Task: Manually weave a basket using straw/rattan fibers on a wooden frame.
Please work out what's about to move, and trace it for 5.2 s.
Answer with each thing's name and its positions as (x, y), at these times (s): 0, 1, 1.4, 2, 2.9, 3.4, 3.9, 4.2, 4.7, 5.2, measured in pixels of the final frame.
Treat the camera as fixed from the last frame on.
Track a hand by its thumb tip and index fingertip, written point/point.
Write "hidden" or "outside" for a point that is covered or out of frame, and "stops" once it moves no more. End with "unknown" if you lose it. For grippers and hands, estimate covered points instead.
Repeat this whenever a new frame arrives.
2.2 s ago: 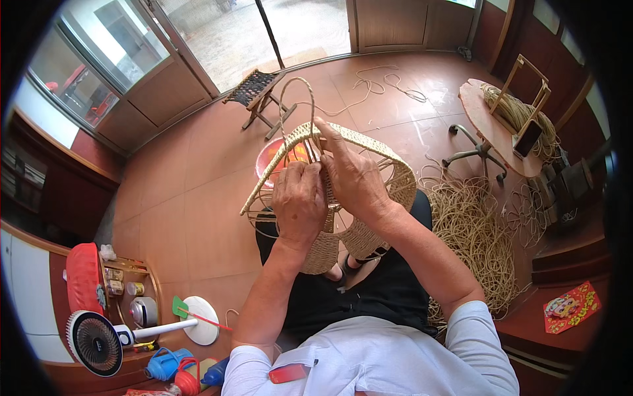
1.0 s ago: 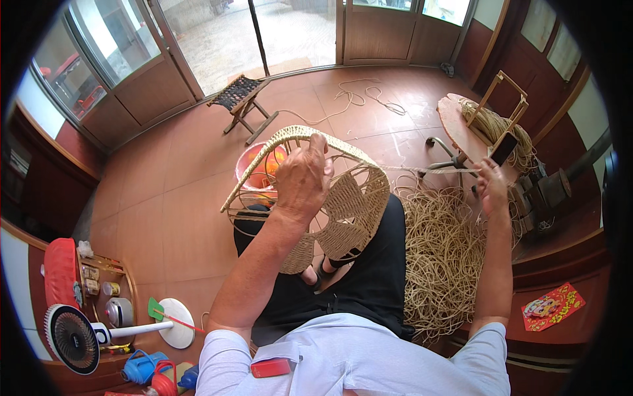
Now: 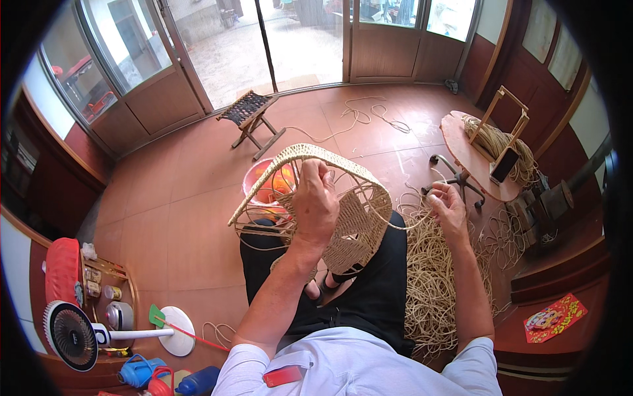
straw weaving strand: (396, 227) (284, 182) (291, 164) (305, 159) (207, 226) (245, 207) (230, 227) (234, 234) (235, 226) (235, 255)
left hand: (329, 175)/(322, 169) (265, 166)/(262, 164) (295, 141)/(292, 138) (300, 179)/(293, 177) (162, 232)/(161, 223) (251, 215)/(252, 195) (278, 199)/(277, 172) (282, 202)/(279, 169) (281, 207)/(274, 184) (257, 204)/(259, 201)
right hand: (431, 196)/(433, 185) (309, 207)/(297, 188) (305, 209)/(301, 177) (311, 210)/(305, 186) (281, 200)/(282, 192) (273, 194)/(284, 194) (285, 191)/(285, 185) (288, 189)/(288, 181) (289, 194)/(299, 188) (301, 211)/(299, 200)

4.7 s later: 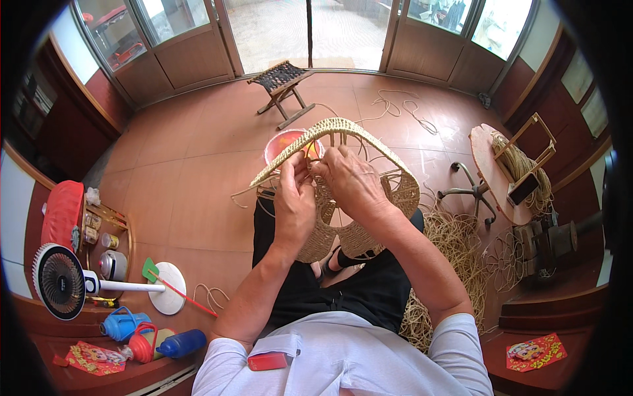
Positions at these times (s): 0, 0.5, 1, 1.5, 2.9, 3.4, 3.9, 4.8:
straw weaving strand: (257, 188) (251, 217) (217, 203) (284, 175) (319, 155) (390, 118) (301, 177) (321, 133)
left hand: (308, 178)/(306, 153) (285, 169)/(287, 167) (239, 175)/(243, 175) (290, 183)/(290, 152) (302, 183)/(301, 152) (328, 166)/(333, 159) (339, 159)/(339, 155) (340, 166)/(339, 159)
right hand: (320, 165)/(331, 162) (334, 183)/(333, 172) (301, 168)/(311, 170) (301, 164)/(313, 165) (334, 168)/(336, 161) (408, 141)/(406, 137) (368, 159)/(370, 136) (377, 159)/(372, 144)

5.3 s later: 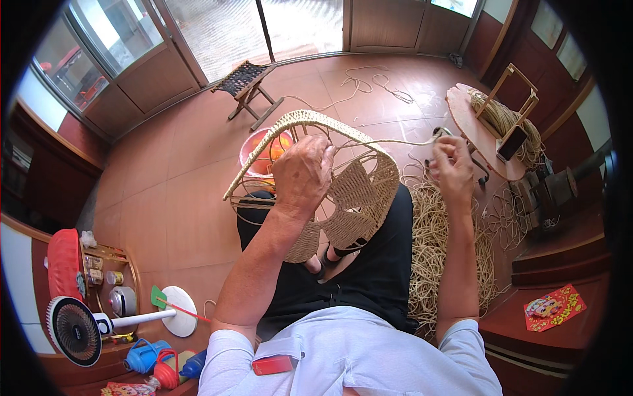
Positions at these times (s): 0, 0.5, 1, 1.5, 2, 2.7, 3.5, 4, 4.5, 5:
straw weaving strand: (386, 141) (368, 148) (347, 145) (350, 149) (326, 164) (281, 133) (313, 141) (285, 164) (276, 165) (297, 98)
left hand: (334, 149)/(325, 153) (327, 149)/(320, 152) (297, 147)/(299, 145) (309, 152)/(312, 141) (320, 192)/(311, 193) (182, 161)/(235, 173) (317, 146)/(306, 149) (275, 155)/(275, 141) (256, 159)/(256, 147) (293, 115)/(297, 114)
right hand: (439, 147)/(440, 141) (337, 171)/(336, 146) (328, 152)/(325, 147) (328, 153)/(333, 149) (319, 156)/(337, 151) (326, 146)/(324, 147) (322, 157)/(316, 152) (325, 155)/(323, 145) (313, 172)/(304, 152) (295, 190)/(304, 149)

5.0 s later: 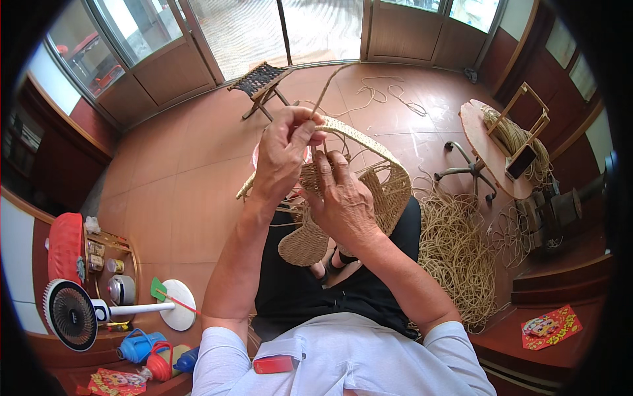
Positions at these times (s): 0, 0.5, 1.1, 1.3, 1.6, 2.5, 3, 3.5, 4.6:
straw weaving strand: (318, 104) (338, 134) (259, 178) (251, 178) (264, 172) (289, 169) (296, 178) (270, 192) (297, 157)
left hand: (314, 120)/(317, 119) (312, 156)/(304, 152) (229, 173)/(227, 168) (220, 175)/(220, 171) (282, 185)/(276, 168) (301, 181)/(304, 156) (297, 179)/(293, 164) (283, 168)/(287, 167) (296, 175)/(301, 159)
right hand: (309, 194)/(321, 154) (320, 187)/(322, 163) (298, 174)/(301, 166) (293, 168)/(301, 168) (293, 168)/(302, 168) (308, 163)/(310, 157) (298, 186)/(309, 182) (297, 171)/(301, 166) (309, 159)/(311, 155)

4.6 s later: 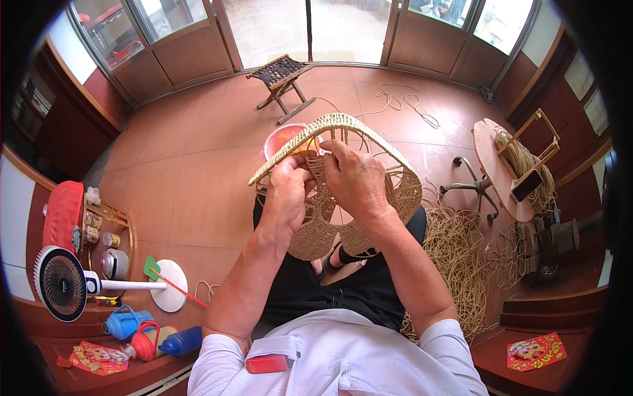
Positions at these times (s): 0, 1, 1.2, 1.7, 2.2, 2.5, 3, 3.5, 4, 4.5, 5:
partly woven straw basket: (336, 185) (340, 185) (339, 185) (344, 185) (344, 186) (344, 186) (345, 186) (345, 186) (344, 187) (345, 188) (349, 190)
straw weaving strand: (315, 150) (335, 160) (346, 158) (356, 136) (337, 135) (338, 140) (366, 156) (372, 155) (376, 156) (380, 161) (356, 145)
left hand: (311, 167)/(318, 153) (310, 167)/(313, 152) (324, 163)/(329, 156) (338, 152)/(336, 148) (339, 155)/(339, 152) (338, 158)/(336, 155) (337, 159)/(339, 152) (350, 153)/(348, 149) stops
right hand: (326, 154)/(328, 150) (364, 172)/(363, 168) (372, 167)/(370, 162) (369, 151)/(369, 144) (343, 159)/(352, 112) (341, 158)/(357, 113) (364, 155)/(372, 144) (370, 154)/(371, 152) (368, 152)/(368, 154) (369, 157)/(372, 155) (363, 151)/(361, 153)

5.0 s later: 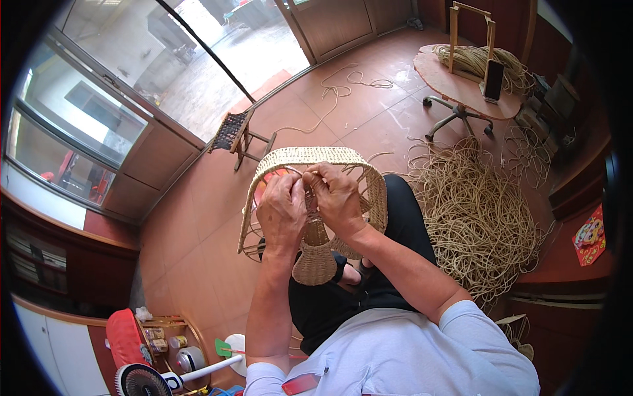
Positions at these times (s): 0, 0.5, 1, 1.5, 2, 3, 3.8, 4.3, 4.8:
partly woven straw basket: (315, 210) (315, 209) (317, 215) (312, 219) (310, 219) (310, 213) (301, 216) stops
straw weaving strand: (297, 170) (289, 166) (293, 174) (286, 180) (283, 182) (294, 189) (289, 192) (290, 188) (294, 183)
left hand: (298, 180)/(296, 179) (262, 168)/(261, 170) (266, 178)/(265, 183) (262, 185)/(260, 189) (260, 187)/(257, 190) (287, 199)/(283, 194) (282, 200)/(279, 199) (284, 196)/(281, 190) (287, 191)/(284, 186)
right hand: (305, 172)/(306, 173) (315, 169)/(315, 173) (317, 174)/(323, 178) (310, 181)/(314, 181) (307, 191)/(304, 190) (302, 189)/(300, 188) (312, 184)/(299, 178) (303, 180)/(298, 175) (306, 178)/(302, 170)

